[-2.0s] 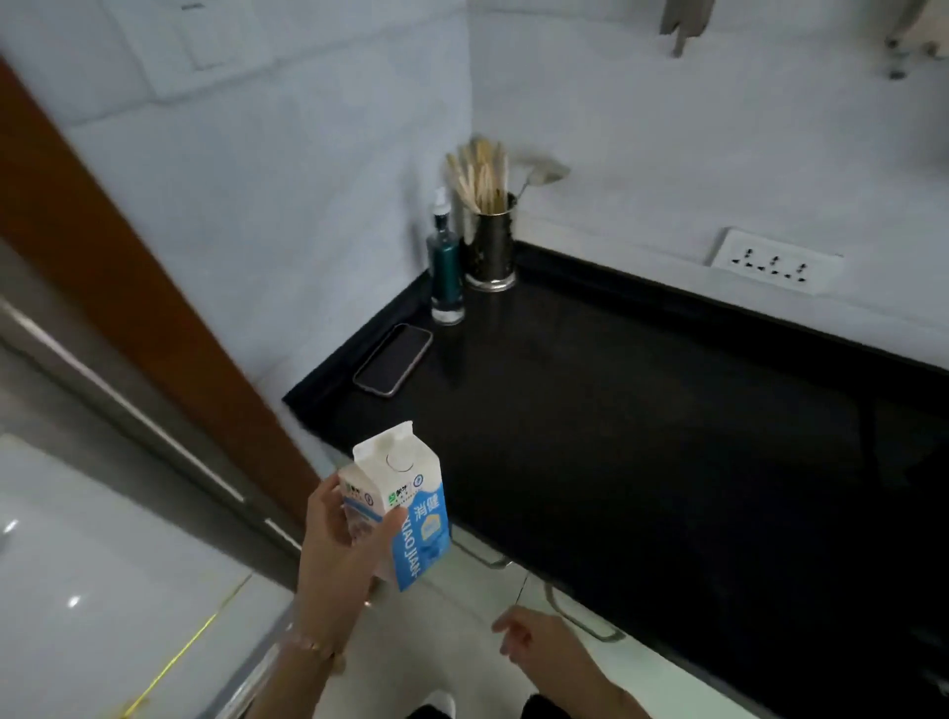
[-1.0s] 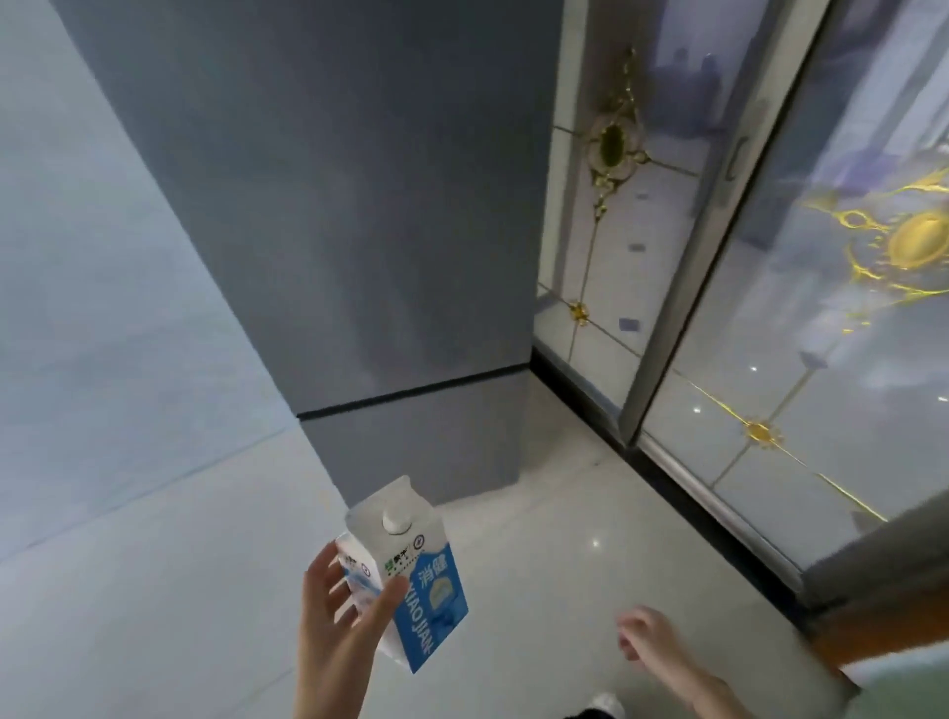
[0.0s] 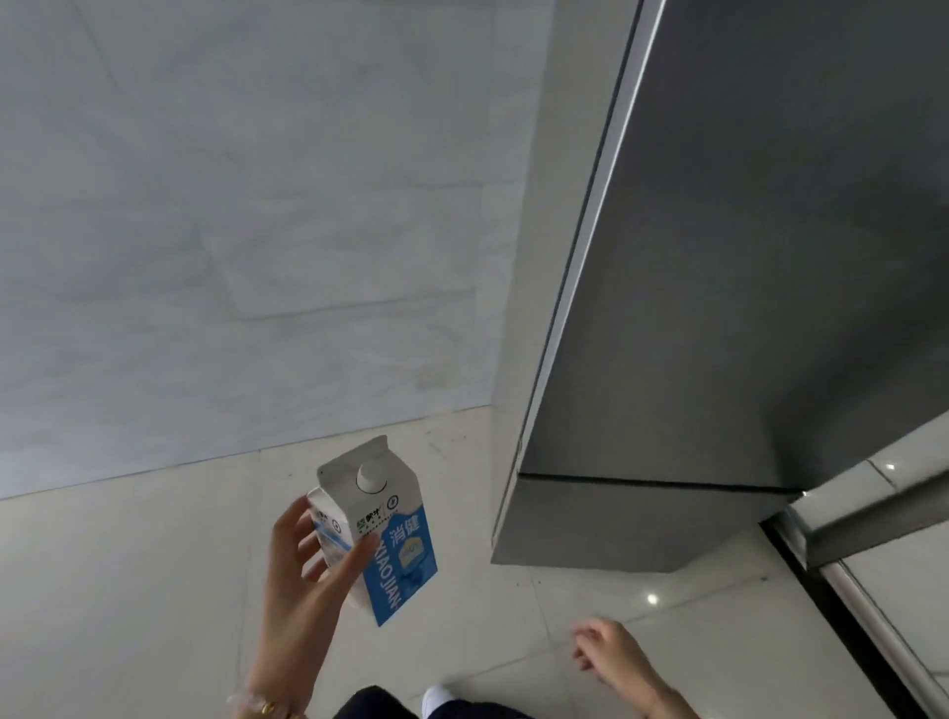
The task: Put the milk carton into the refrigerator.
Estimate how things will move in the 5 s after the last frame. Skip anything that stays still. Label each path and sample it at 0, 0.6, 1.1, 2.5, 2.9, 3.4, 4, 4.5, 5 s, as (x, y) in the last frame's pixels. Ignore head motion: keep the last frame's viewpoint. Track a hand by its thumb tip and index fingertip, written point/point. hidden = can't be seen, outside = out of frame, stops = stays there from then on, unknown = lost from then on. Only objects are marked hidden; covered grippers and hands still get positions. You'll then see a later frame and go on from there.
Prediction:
blue and white milk carton: hidden (370, 322) (361, 294) (531, 410) (730, 505) outside outside outside outside
grey upper refrigerator door: (741, 252) (838, 207) (842, 236) outside outside outside outside outside outside

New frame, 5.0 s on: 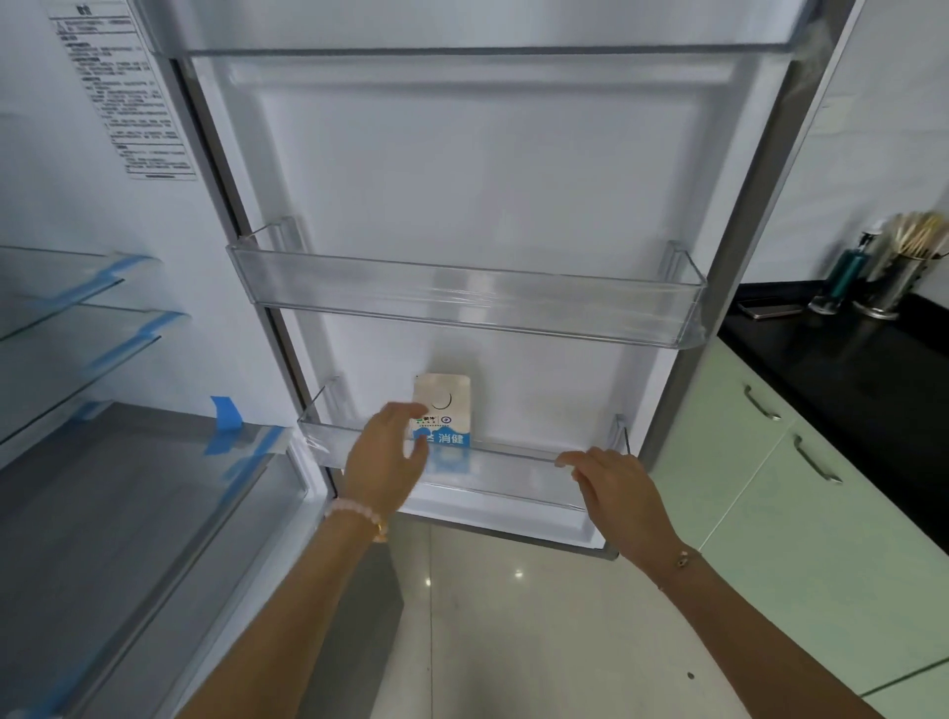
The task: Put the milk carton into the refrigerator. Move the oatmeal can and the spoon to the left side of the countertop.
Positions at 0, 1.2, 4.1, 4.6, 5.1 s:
grey upper refrigerator door: (482, 252) (277, 494) hidden hidden hidden
left hand: (423, 434)/(426, 409) outside unknown
right hand: (580, 473)/(560, 465) outside unknown

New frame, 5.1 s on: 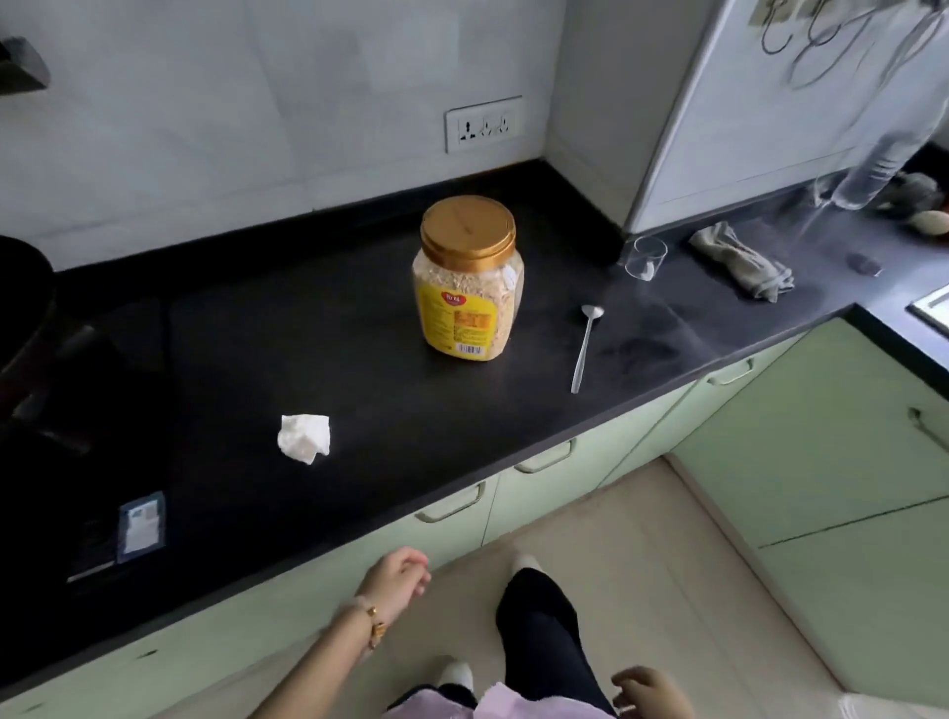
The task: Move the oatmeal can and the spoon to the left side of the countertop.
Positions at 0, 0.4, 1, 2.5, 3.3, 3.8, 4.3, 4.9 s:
oatmeal jar with gold lid and yellow label: (469, 282) (469, 282) (469, 282) (491, 276) (499, 293) (485, 410) outside hidden
long metal spoon: (584, 347) (584, 347) (586, 347) (611, 341) (606, 351) (625, 366) (536, 516) outside
left hand: (418, 573)/(432, 573) (457, 411)/(458, 396) (461, 423)/(446, 420) (489, 303)/(437, 244) (519, 326)/(460, 253) (543, 415)/(413, 387) outside unknown
right hand: (618, 684)/(611, 696) (614, 398)/(595, 390) (581, 327)/(588, 345) (597, 322)/(600, 332) (593, 329)/(596, 340) (605, 349)/(609, 362) (507, 520)/(513, 531) outside

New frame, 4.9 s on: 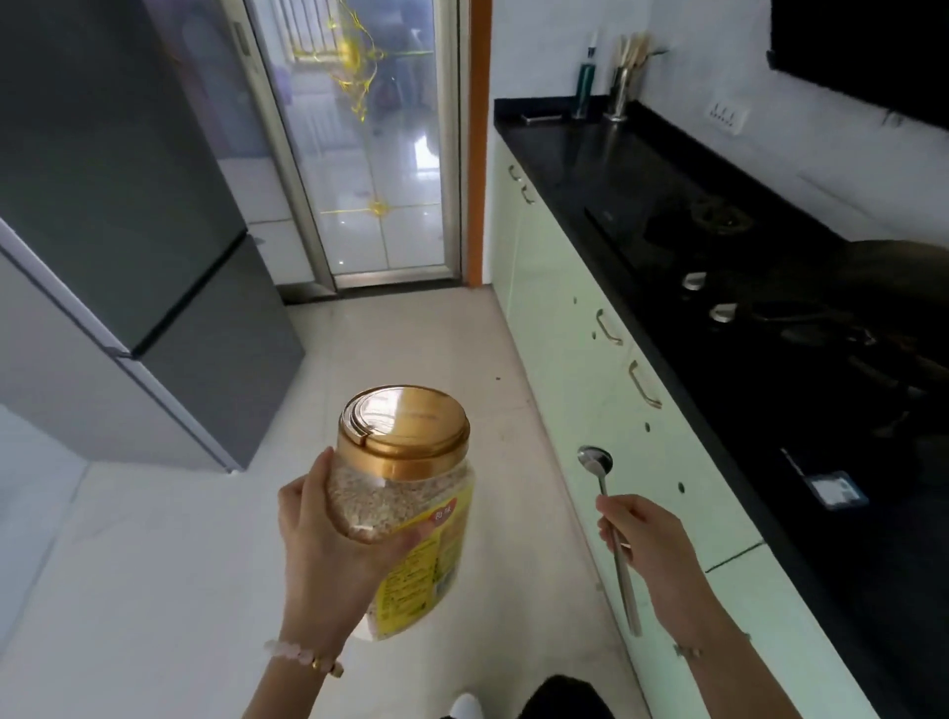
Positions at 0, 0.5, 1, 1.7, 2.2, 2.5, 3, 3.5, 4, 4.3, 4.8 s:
oatmeal jar with gold lid and yellow label: (400, 507) (373, 302) (410, 195) (496, 99) (559, 74) (597, 83) (641, 91) (660, 95) stops
long metal spoon: (612, 534) (511, 317) (502, 222) (549, 159) (597, 130) (613, 134) (624, 141) (632, 138) (628, 132) (618, 106) (657, 37)
left hand: (435, 539)/(337, 443) (394, 296)/(328, 269) (423, 187)/(387, 169) (500, 91)/(489, 85) (560, 70)/(558, 62) (596, 79)/(604, 72) (631, 93)/(648, 84) (648, 104)/(667, 89) (616, 112)/(625, 105) (581, 123)/(587, 121) (580, 124)/(586, 123)
right hand: (596, 503)/(596, 522) (499, 299)/(497, 303) (494, 207)/(492, 210) (548, 145)/(543, 147) (600, 116)/(595, 119) (619, 122)/(614, 125) (632, 133)/(629, 135) (641, 129)/(636, 132) (635, 122)/(631, 125) (620, 95)/(617, 96) (650, 32)/(653, 28)

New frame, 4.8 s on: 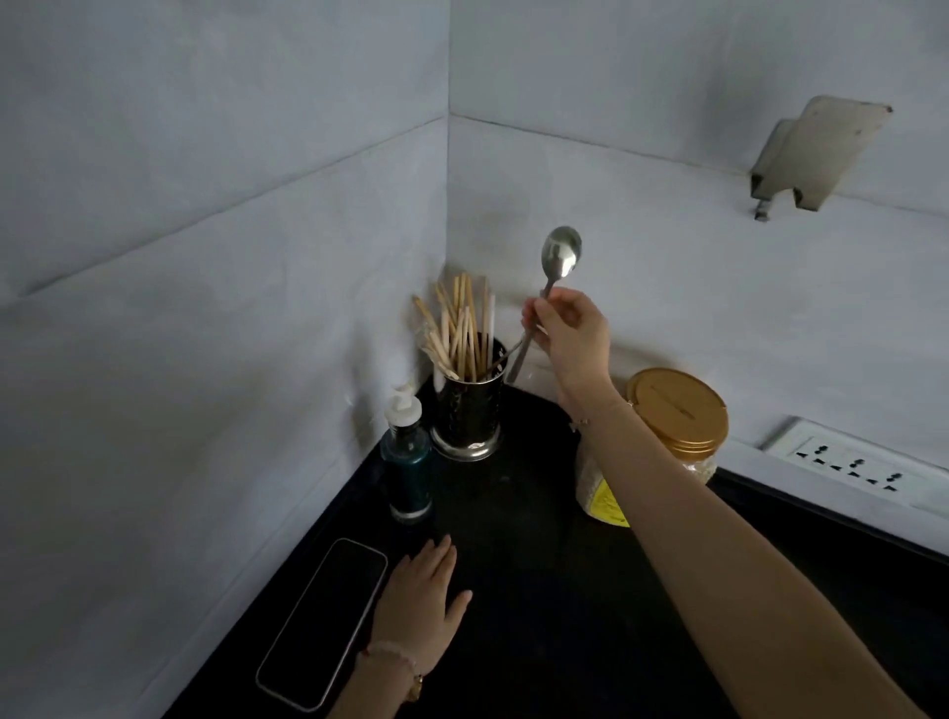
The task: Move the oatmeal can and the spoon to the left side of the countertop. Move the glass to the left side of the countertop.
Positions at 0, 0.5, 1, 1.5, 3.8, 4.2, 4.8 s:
long metal spoon: (541, 304) (505, 349) (492, 360) (492, 360) hidden hidden hidden
left hand: (470, 581)/(455, 532) (472, 582)/(456, 533) (472, 583)/(457, 535) (477, 609)/(466, 564) unknown
right hand: (538, 310)/(539, 299) (491, 363)/(492, 360) (508, 395)/(507, 381) (682, 703)/(668, 692) unknown

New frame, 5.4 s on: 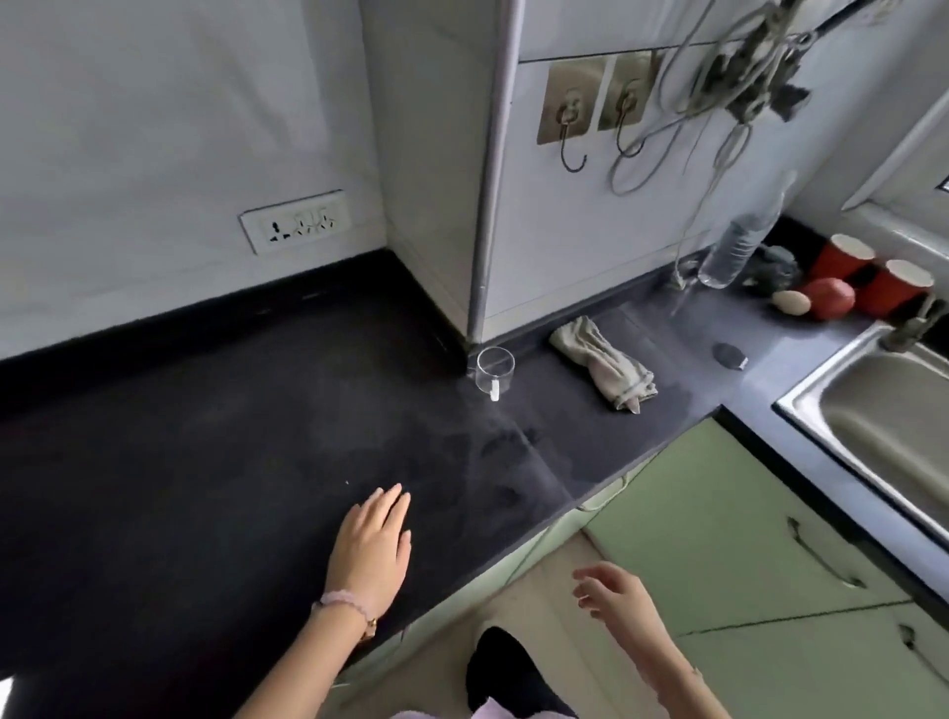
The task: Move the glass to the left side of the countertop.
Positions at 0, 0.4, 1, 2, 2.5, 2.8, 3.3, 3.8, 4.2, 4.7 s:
right hand: (588, 595)/(568, 587) (520, 424)/(510, 413) (497, 383)/(490, 401) unknown

